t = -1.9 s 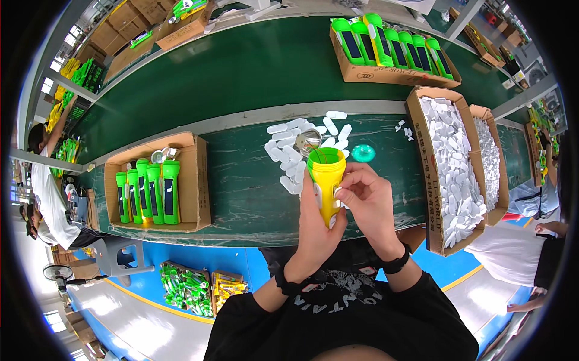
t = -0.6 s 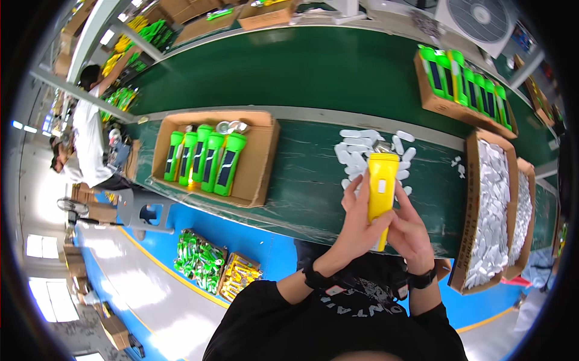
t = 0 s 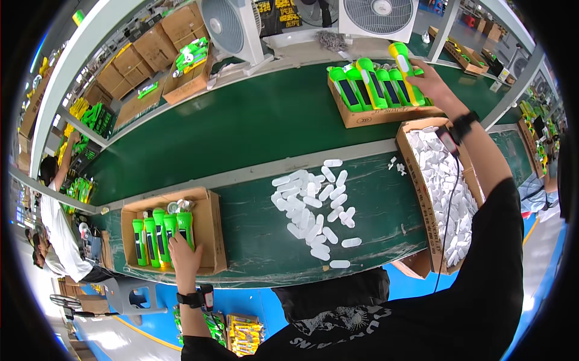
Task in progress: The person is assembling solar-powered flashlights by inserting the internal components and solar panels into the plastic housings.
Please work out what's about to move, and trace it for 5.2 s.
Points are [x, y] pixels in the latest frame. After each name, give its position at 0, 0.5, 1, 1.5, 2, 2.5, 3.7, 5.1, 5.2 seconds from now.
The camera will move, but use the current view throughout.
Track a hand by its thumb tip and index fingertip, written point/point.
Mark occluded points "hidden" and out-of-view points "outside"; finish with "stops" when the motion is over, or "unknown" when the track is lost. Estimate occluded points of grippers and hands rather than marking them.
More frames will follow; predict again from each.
green and yellow solar flashlight: [406, 74] [381, 83] [407, 81] stops
green and yellow solar flashlight: [185, 231] [182, 236] [193, 230] [281, 223] [306, 212] [304, 216] [279, 243] [300, 223] [294, 221]
left hand: [197, 247]/[178, 235] [189, 240]/[176, 237] [171, 219]/[193, 211] [265, 224]/[278, 208] [291, 220]/[302, 204] [289, 221]/[301, 203] [288, 249]/[284, 229] [323, 232]/[301, 213] [319, 230]/[301, 211]
right hand: [405, 80]/[407, 62] [381, 89]/[387, 77] [343, 118]/[342, 83] [298, 254]/[298, 217] [333, 233]/[328, 209] [336, 236]/[329, 212] [347, 177]/[335, 173] [310, 246]/[309, 232] [321, 244]/[323, 221]

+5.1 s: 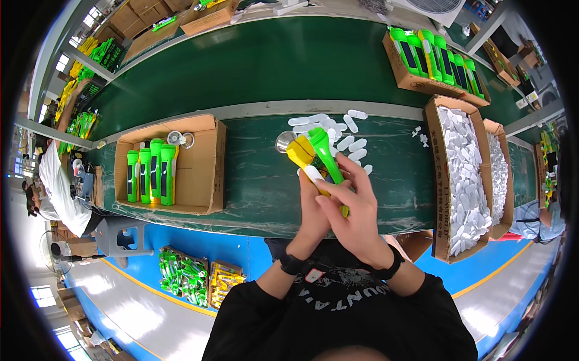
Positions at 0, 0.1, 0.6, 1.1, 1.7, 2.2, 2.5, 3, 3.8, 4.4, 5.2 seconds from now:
green and yellow solar flashlight: [321, 167] [313, 165] [318, 170] [314, 179] [325, 200] [329, 203] [331, 198] [352, 184] [367, 181] [376, 203] [473, 154]
white oval plastic cover: [314, 175] [309, 174] [309, 172] [302, 179] [333, 189] [338, 192] [338, 188] hidden hidden hidden hidden
small white switch button: hidden hidden hidden hidden hidden hidden hidden [395, 148] [377, 181] hidden hidden
left hand: [343, 183]/[322, 158] [339, 180]/[322, 156] [301, 168]/[320, 151] [320, 177]/[323, 163] [329, 198]/[337, 184] [330, 206]/[335, 187] [331, 203]/[333, 183] [360, 195]/[355, 171] [374, 199]/[367, 170] [381, 220]/[377, 190] [475, 178]/[466, 144]
right hand: [328, 196]/[331, 178] [342, 195]/[349, 170] [337, 200]/[343, 177] [351, 193]/[356, 176] [420, 142]/[416, 133] [416, 151]/[414, 146] [413, 152]/[415, 147] [394, 154]/[395, 147] [378, 183]/[382, 180] [384, 202]/[388, 180] [490, 153]/[477, 127]

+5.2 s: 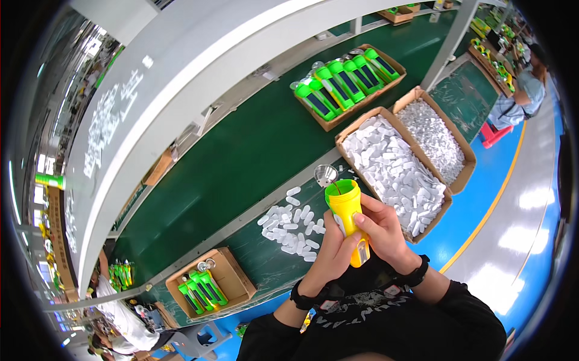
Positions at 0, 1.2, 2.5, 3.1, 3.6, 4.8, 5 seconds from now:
green and yellow solar flashlight: [348, 219] [538, 209] [494, 113] [347, 80] hidden hidden hidden
shallow cardboard box of flashlights: [349, 88] [349, 88] [349, 88] [349, 88] [357, 83] [405, 71] [420, 70]
left hand: [357, 232]/[346, 208] [533, 227]/[535, 205] [491, 106]/[490, 107] [354, 83]/[344, 79] [447, 121]/[441, 123] [459, 90]/[455, 86] [437, 61]/[430, 55]
right hand: [356, 217]/[348, 193] [541, 212]/[543, 200] [504, 113]/[500, 114] [482, 96]/[479, 97] [399, 67]/[392, 64] [440, 72]/[438, 71] [452, 82]/[450, 82]

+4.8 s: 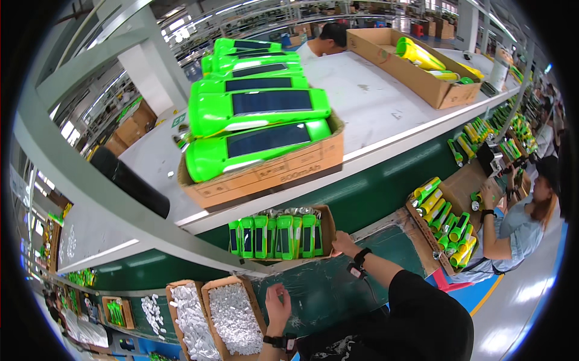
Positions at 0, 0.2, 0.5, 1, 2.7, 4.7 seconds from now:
shallow cardboard box of flashlights: [280, 237] [291, 242] [317, 254] [348, 265] [395, 261] hidden
left hand: [285, 291]/[280, 286] [280, 250]/[271, 243] [275, 231]/[264, 224] [292, 260]/[300, 262] [352, 279]/[362, 271] outside
right hand: [333, 241]/[335, 238] [341, 257]/[344, 254] [364, 280]/[367, 276] [406, 260]/[407, 254] [432, 266]/[424, 266] outside

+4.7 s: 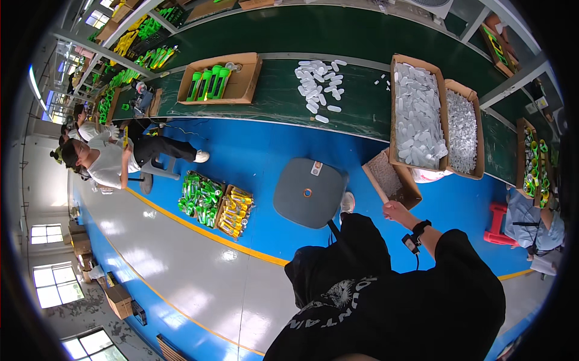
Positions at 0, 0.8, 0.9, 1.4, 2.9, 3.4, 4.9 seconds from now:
green and yellow solar flashlight: [220, 84] [220, 84] [220, 84] [220, 84] [224, 84] [215, 78] [303, 78]
left hand: [300, 317]/[299, 312] [211, 182]/[210, 183] [238, 168]/[238, 169] [270, 160]/[269, 157] [229, 90]/[220, 84] [217, 73]/[214, 72] [291, 72]/[302, 70]
right hand: [383, 209]/[383, 211] [346, 269]/[346, 272] [349, 260]/[348, 263] [361, 210]/[362, 214] [317, 136]/[324, 113] [332, 129]/[338, 112] [311, 89]/[315, 79]

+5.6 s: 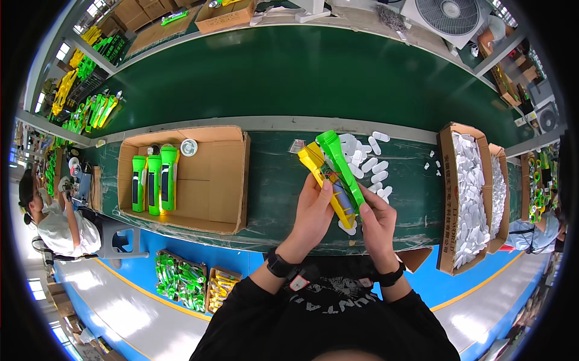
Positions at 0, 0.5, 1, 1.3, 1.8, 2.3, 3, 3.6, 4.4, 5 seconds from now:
green and yellow solar flashlight: [336, 179] [308, 199] [309, 202] [332, 187] [365, 177] [399, 191] [389, 191] [339, 195] [358, 209] [353, 194]
white oval plastic cover: hidden hidden [366, 173] [335, 191] [367, 189] [398, 207] [380, 192] [330, 200] [350, 204] hidden
left hand: [324, 179]/[331, 165] [321, 211]/[311, 182] [323, 211]/[313, 186] [350, 201]/[335, 172] [382, 200]/[368, 170] [408, 210]/[404, 182] [392, 191]/[393, 176] [346, 204]/[353, 188] [354, 201]/[373, 199] [360, 210]/[348, 171]
right hand: [360, 205]/[357, 185] [357, 199]/[358, 182] [360, 174]/[365, 171] [343, 194]/[346, 189] [373, 197]/[375, 195] [401, 210]/[405, 208] [400, 221]/[408, 196] [372, 212]/[382, 194] [417, 173]/[430, 169] [409, 168]/[408, 167]

